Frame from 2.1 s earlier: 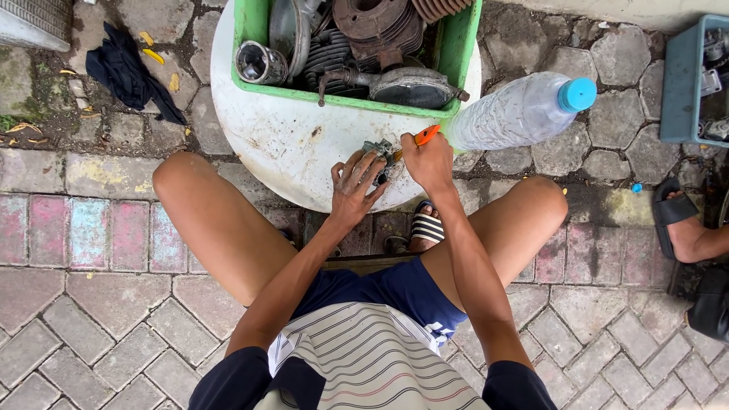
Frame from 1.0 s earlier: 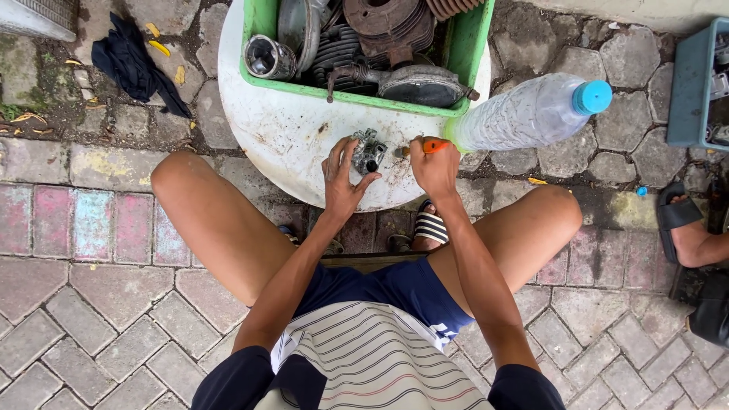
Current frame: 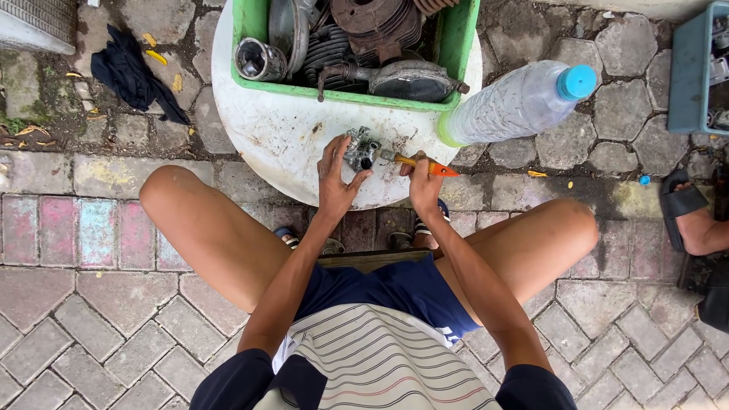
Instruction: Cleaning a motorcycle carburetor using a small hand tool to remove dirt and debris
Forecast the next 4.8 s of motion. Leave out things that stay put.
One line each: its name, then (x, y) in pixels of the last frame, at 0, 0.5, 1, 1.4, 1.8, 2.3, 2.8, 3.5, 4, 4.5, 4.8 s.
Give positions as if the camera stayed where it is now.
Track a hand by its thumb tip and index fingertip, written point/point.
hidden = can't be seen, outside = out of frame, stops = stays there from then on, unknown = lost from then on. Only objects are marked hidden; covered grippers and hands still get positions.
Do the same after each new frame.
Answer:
small orange-handled brush: (418, 164) (413, 168) (414, 169) (411, 159) (405, 160) (404, 162) (401, 168) (404, 168) (396, 167) (398, 164) (401, 156)
right hand: (421, 154)/(404, 174) (416, 158)/(399, 177) (413, 160)/(395, 179) (414, 152)/(394, 169) (401, 149)/(387, 167) (396, 148)/(382, 170) (393, 156)/(383, 178) (397, 156)/(390, 178) (392, 149)/(394, 180) (392, 147)/(388, 172) (400, 143)/(390, 164)

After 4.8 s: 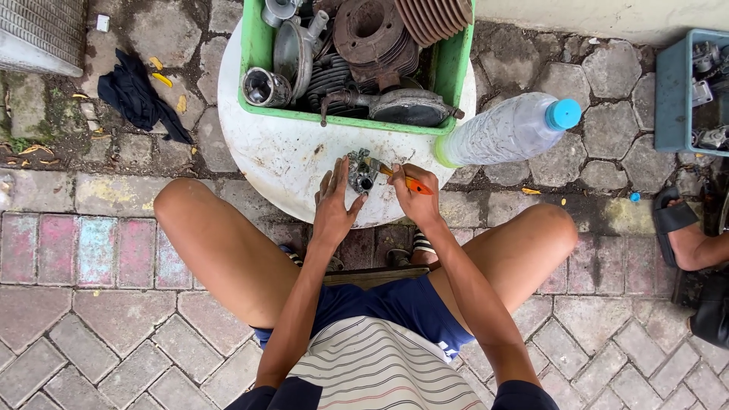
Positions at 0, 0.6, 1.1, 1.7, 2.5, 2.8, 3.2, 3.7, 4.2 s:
small orange-handled brush: (401, 178) (403, 176) (398, 169) (397, 176) (392, 177) (392, 177) (390, 170) (386, 181) (390, 188)
left hand: (365, 193)/(344, 159) (364, 185)/(347, 154) (351, 174)/(351, 155) (353, 175)/(351, 151) (352, 177)/(351, 151) (351, 177)/(349, 149) (349, 183)/(349, 152) (358, 171)/(357, 161) (353, 172)/(357, 157)
right hand: (400, 165)/(390, 185) (396, 167)/(391, 188) (393, 165)/(388, 186) (381, 163)/(373, 166) (372, 163)/(371, 177) (376, 159)/(371, 168) (372, 163)/(371, 182) (369, 167)/(370, 183) (366, 178)/(364, 191)

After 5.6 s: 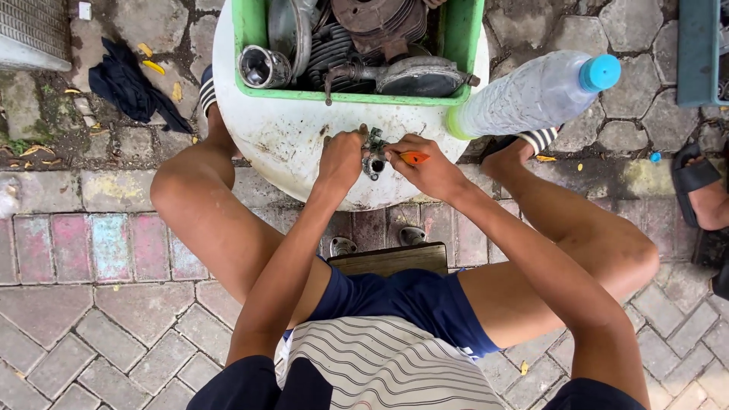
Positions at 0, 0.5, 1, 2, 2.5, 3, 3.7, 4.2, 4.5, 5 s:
small orange-handled brush: (406, 156) (418, 156) (415, 149) (402, 165) (397, 162) (404, 146) (399, 147) (397, 138) (384, 140) (387, 129)
left hand: (368, 158)/(363, 156) (362, 155)/(363, 134) (363, 153)/(365, 129) (363, 154)/(363, 130) (362, 153)/(363, 130) (361, 155)/(365, 130) (360, 158)/(364, 132) (362, 160)/(364, 134) (362, 158)/(365, 139) (360, 160)/(363, 133)
right hand: (391, 153)/(381, 149) (406, 149)/(395, 153) (403, 143)/(393, 152) (386, 163)/(380, 159) (381, 158)/(389, 177) (392, 134)/(385, 150) (387, 132)/(382, 152) (384, 130)/(385, 160) (372, 127)/(386, 156) (380, 129)/(383, 158)

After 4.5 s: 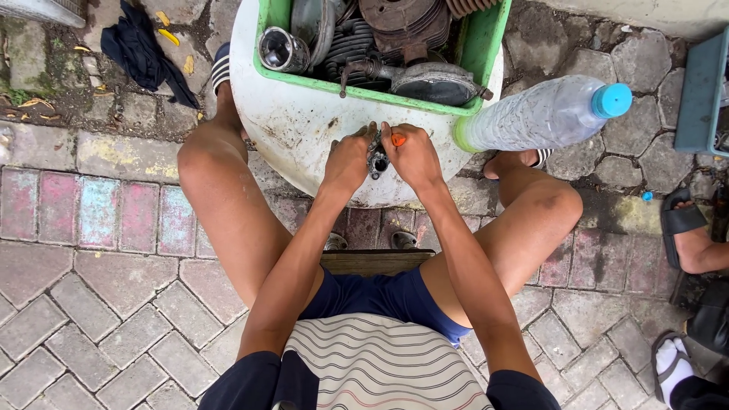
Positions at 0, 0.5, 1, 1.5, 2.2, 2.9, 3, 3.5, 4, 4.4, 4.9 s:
small orange-handled brush: (395, 140) (400, 129) (403, 131) (405, 131) (419, 138) (413, 145) (410, 146) (412, 146) (402, 154) stops
right hand: (385, 125)/(395, 155) (393, 128)/(392, 157) (393, 127)/(391, 158) (394, 127)/(394, 159) (408, 124)/(398, 142) (406, 131)/(401, 161) (397, 137)/(394, 166) (401, 142)/(404, 174) (391, 143)/(403, 173) (382, 149)/(400, 177) (387, 150)/(402, 183)

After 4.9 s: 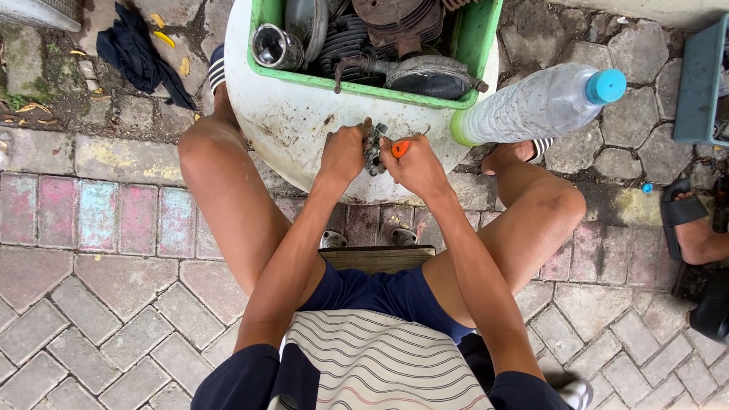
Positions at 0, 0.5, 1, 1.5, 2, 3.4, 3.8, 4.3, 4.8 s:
small orange-handled brush: (396, 149) (401, 147) (405, 141) (410, 136) (402, 125) (422, 132) stops
left hand: (367, 149)/(366, 146) (367, 149)/(365, 146) (364, 153)/(365, 151) (366, 147)/(369, 126) (368, 155)/(370, 130) (375, 150)/(368, 132) (375, 152)/(368, 129) stops
right hand: (382, 144)/(397, 177) (383, 137)/(397, 171) (394, 130)/(396, 164) (406, 127)/(395, 146) (391, 113)/(393, 144) (425, 114)/(409, 127) (418, 114)/(406, 130) (422, 114)/(408, 126) (422, 109)/(410, 121)

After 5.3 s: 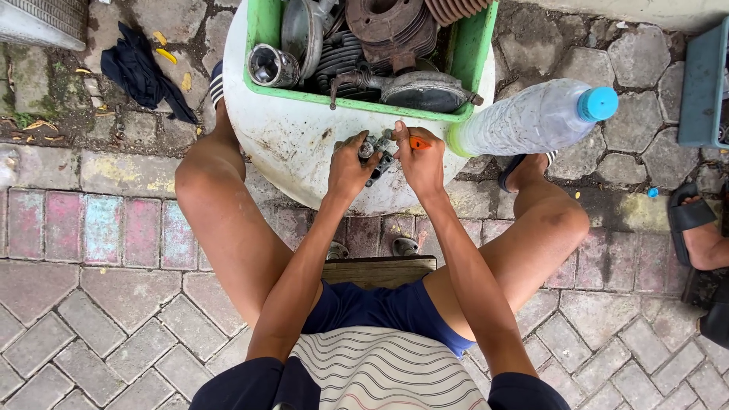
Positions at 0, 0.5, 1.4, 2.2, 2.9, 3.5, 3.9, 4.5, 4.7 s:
small orange-handled brush: (410, 140) (416, 140) (420, 178) (411, 194) (413, 197) (408, 201) (420, 195) stops
right hand: (397, 124)/(393, 137) (398, 130)/(408, 138) (407, 165)/(397, 167) (402, 175)/(394, 172) (404, 174)/(397, 167) (395, 183)/(388, 173) (404, 175)/(395, 167) stops

